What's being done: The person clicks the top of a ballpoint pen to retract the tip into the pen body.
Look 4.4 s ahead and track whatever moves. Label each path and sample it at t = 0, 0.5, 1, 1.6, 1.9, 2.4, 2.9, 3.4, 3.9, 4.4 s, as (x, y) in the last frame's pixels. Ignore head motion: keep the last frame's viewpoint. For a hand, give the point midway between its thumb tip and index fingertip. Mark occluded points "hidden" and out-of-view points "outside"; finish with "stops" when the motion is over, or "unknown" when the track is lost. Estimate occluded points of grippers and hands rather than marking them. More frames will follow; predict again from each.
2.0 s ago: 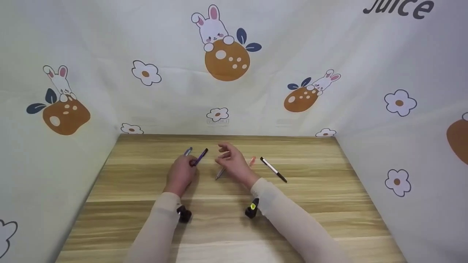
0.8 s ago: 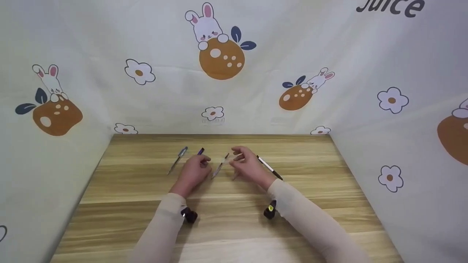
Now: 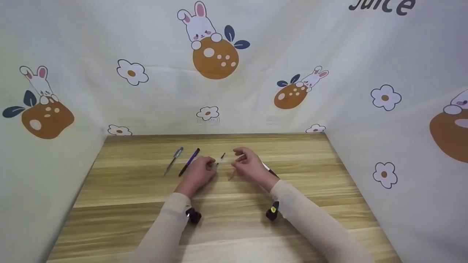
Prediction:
clear pen with grey grip: (217, 165) (217, 165) (217, 165) (218, 165) (219, 163) (226, 160) (228, 159) (228, 159) (228, 159) (229, 163)
left hand: (212, 168) (213, 170) (214, 169) (215, 169) (215, 167) (221, 166) (224, 166) (223, 166) (224, 167) (226, 170)
right hand: (230, 158) (231, 159) (232, 160) (232, 158) (232, 156) (233, 151) (228, 150) (226, 150) stops

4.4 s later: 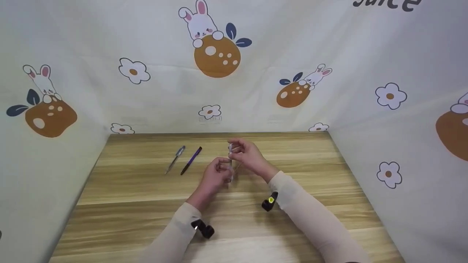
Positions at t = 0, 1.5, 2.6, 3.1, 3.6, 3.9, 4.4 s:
clear pen with grey grip: (230, 161) (232, 161) (230, 159) (224, 158) (217, 157) (214, 157) (210, 157)
left hand: (228, 169) (230, 167) (226, 167) (220, 167) (212, 165) (209, 164) (205, 163)
right hand: (225, 151) (226, 150) (225, 147) (222, 147) (219, 148) (216, 148) (214, 149)

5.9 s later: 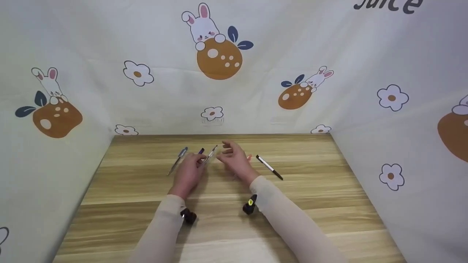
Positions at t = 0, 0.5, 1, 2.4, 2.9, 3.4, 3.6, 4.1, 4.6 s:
left hand: (202, 163) (204, 165) (204, 165) (217, 165) (230, 168) (235, 169) (236, 170) stops
right hand: (217, 150) (218, 150) (219, 150) (240, 155) (249, 156) (252, 157) stops

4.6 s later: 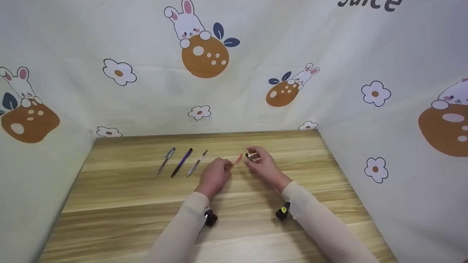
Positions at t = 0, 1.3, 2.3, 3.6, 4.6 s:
right hand: (243, 157) (242, 151) (231, 152) (220, 153) (220, 151)

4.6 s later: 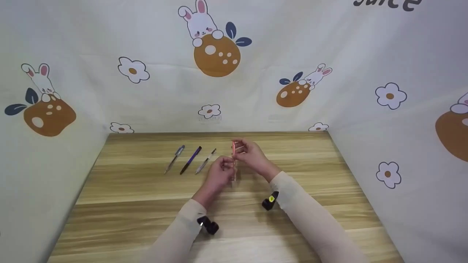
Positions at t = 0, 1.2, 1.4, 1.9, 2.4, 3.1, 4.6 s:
left hand: (231, 169) (229, 168) (229, 167) (226, 167) (224, 166) stops

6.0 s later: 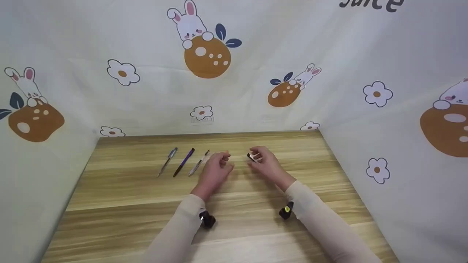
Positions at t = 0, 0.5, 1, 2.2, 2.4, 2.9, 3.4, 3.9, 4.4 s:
black and white pen: (252, 159) (252, 159) (252, 159) (260, 164) (259, 164) (259, 164) (255, 162) (247, 161) (237, 164)
right hand: (247, 158) (256, 162) (258, 165) (257, 169) (257, 169) (258, 170) (254, 167) (245, 168) (236, 171)

